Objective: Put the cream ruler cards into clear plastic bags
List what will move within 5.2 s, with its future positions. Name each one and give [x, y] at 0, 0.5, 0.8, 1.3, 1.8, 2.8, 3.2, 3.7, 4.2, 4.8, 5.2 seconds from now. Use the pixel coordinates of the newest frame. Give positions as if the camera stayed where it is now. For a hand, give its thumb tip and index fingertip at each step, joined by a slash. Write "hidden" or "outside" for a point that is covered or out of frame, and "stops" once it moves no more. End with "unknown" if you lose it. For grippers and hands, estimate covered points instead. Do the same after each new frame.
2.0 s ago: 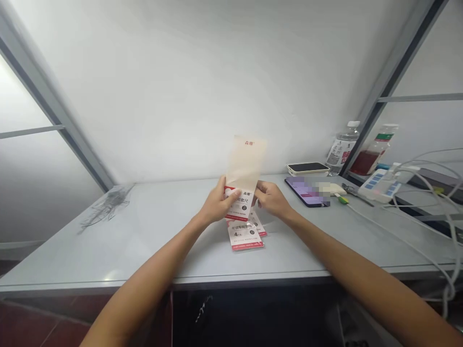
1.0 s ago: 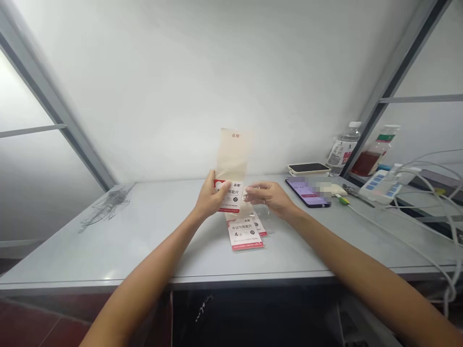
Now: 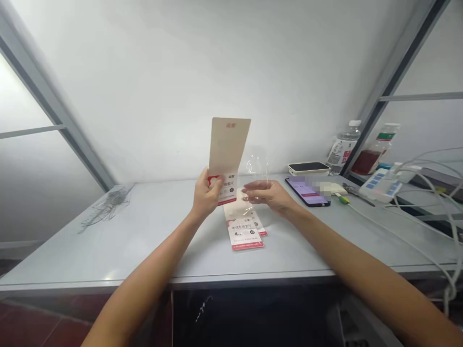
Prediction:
cream ruler card with red and white label: [227, 161] [208, 153] [214, 155] [231, 176] [237, 183] [236, 195] [237, 200] [236, 201] [234, 215] [237, 220] [236, 220]
clear plastic bag with white snap: [254, 181] [250, 180] [255, 179] [258, 181] [264, 178] [260, 186] [257, 199] [258, 202] [256, 211] stops
left hand: [226, 177]/[224, 170] [215, 171]/[211, 165] [219, 174]/[216, 168] [233, 183]/[231, 178] [239, 191]/[237, 179] [234, 187]/[233, 192] [237, 191]/[238, 195] [237, 192]/[238, 195] [232, 182]/[232, 179] [232, 186]/[234, 186] [233, 187]/[234, 186]
right hand: [247, 193]/[245, 189] [246, 192]/[242, 186] [246, 189]/[243, 184] [247, 186]/[243, 181] [253, 183]/[253, 169] [251, 185]/[250, 173] [250, 185]/[248, 179] [251, 184]/[250, 176] [246, 193]/[243, 186] [245, 194]/[241, 183] [247, 189]/[242, 185]

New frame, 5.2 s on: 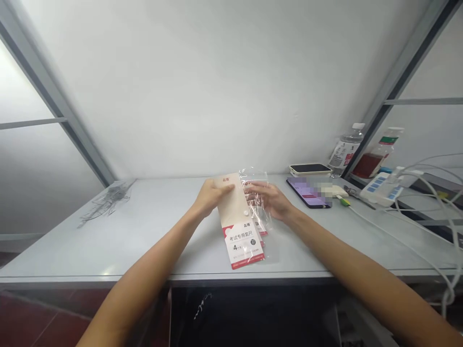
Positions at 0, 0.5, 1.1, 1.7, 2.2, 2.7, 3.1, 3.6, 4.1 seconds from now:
cream ruler card with red and white label: [238, 219] [229, 238] [228, 239] [227, 240] [225, 238] [222, 240] [224, 240] [218, 241] [216, 242]
clear plastic bag with white snap: [258, 213] [249, 249] [249, 250] [250, 251] [249, 249] [246, 253] [248, 252] [242, 253] [239, 254]
left hand: [235, 185]/[236, 184] [242, 197]/[240, 204] [241, 199]/[225, 202] [241, 200]/[230, 206] [239, 198]/[226, 203] [241, 202]/[231, 208] [244, 200]/[236, 210] [243, 204]/[228, 207] [241, 207]/[238, 211]
right hand: [250, 188]/[245, 184] [246, 199]/[246, 198] [246, 196]/[245, 197] [246, 198]/[245, 199] [247, 198]/[244, 195] [248, 208]/[246, 207] [248, 203]/[246, 202] [250, 209]/[247, 210] [249, 210]/[250, 211]

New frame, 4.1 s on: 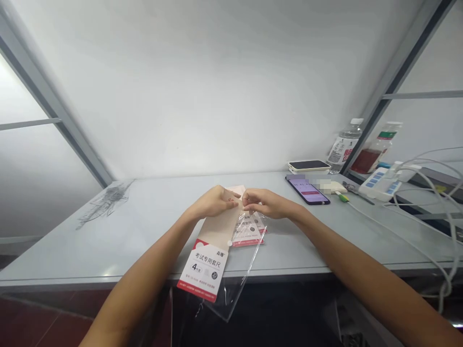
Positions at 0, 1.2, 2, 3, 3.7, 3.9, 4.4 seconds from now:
cream ruler card with red and white label: [213, 241] [234, 198] [247, 194] [251, 192] [250, 198] [249, 200] [244, 197]
clear plastic bag with white snap: [236, 253] [252, 198] [245, 197] [249, 190] [248, 197] [248, 199] [244, 196]
left hand: [238, 205]/[234, 209] [236, 181]/[236, 182] [238, 186]/[229, 196] [241, 188]/[237, 198] [247, 193]/[243, 206] [246, 193]/[241, 205] [241, 190]/[235, 203]
right hand: [246, 209]/[248, 210] [246, 185]/[244, 190] [245, 187]/[240, 189] [243, 193]/[241, 188] [247, 191]/[239, 192] stops

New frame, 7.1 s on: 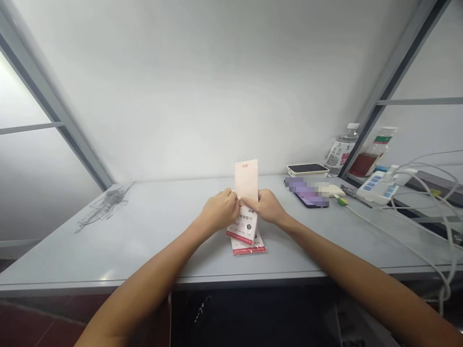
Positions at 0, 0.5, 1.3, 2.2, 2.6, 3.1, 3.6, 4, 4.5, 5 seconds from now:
cream ruler card with red and white label: [245, 201] [245, 204] [242, 207] [245, 204] [243, 205] [240, 209] [240, 208] [242, 201] [250, 195] [247, 191]
clear plastic bag with white snap: [245, 201] [245, 204] [242, 207] [245, 204] [243, 205] [240, 209] [240, 208] [241, 201] [249, 193] [251, 191]
left hand: [240, 203]/[235, 206] [238, 203]/[236, 214] [238, 207]/[234, 216] [239, 204]/[238, 211] [240, 206]/[236, 213] [239, 207]/[237, 214] [239, 204]/[240, 207] [234, 199]/[234, 204] [233, 192]/[230, 184] [238, 187]/[237, 195]
right hand: [244, 200]/[244, 207] [245, 204]/[252, 213] [243, 207]/[254, 214] [245, 204]/[247, 211] [243, 206]/[246, 213] [241, 207]/[251, 215] [240, 203]/[250, 214] [239, 200]/[243, 209] [246, 192]/[241, 190] [250, 188]/[245, 188]

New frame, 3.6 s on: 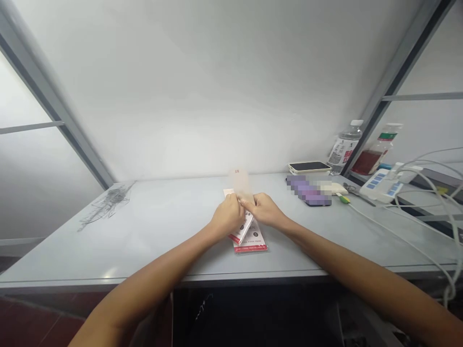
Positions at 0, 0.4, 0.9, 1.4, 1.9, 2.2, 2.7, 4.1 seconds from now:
cream ruler card with red and white label: [242, 206] [243, 200] [252, 194] [250, 190] [236, 187] [209, 199] [206, 200] [206, 200]
clear plastic bag with white snap: [242, 206] [243, 200] [251, 192] [253, 190] [260, 190] [278, 202] [276, 200] hidden
cream ruler card in clear sleeve: [248, 235] [248, 235] [248, 235] [248, 235] [248, 235] [248, 235] [248, 235] [249, 193]
left hand: [241, 202]/[241, 206] [236, 197]/[235, 203] [234, 190]/[231, 182] [239, 185]/[238, 194] [221, 183]/[220, 191] [202, 198]/[201, 199] [235, 201]/[224, 202] [239, 196]/[235, 202]
right hand: [242, 201]/[251, 213] [240, 198]/[244, 208] [247, 191]/[242, 189] [251, 187]/[246, 186] [257, 184]/[258, 186] [271, 192]/[273, 190] [273, 195]/[280, 195] [245, 193]/[247, 201]

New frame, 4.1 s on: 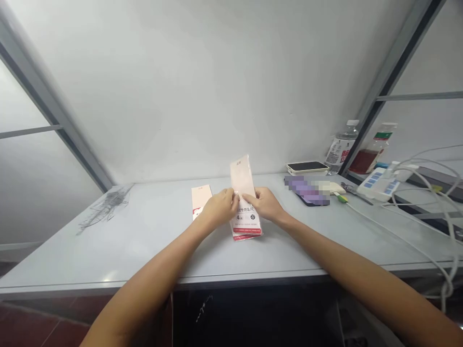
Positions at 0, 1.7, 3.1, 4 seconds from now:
cream ruler card in clear sleeve: [245, 196] [248, 205] [250, 201] [248, 204]
left hand: [237, 197]/[233, 204] [237, 203]/[231, 214] [238, 199]/[237, 209] [238, 205]/[235, 213]

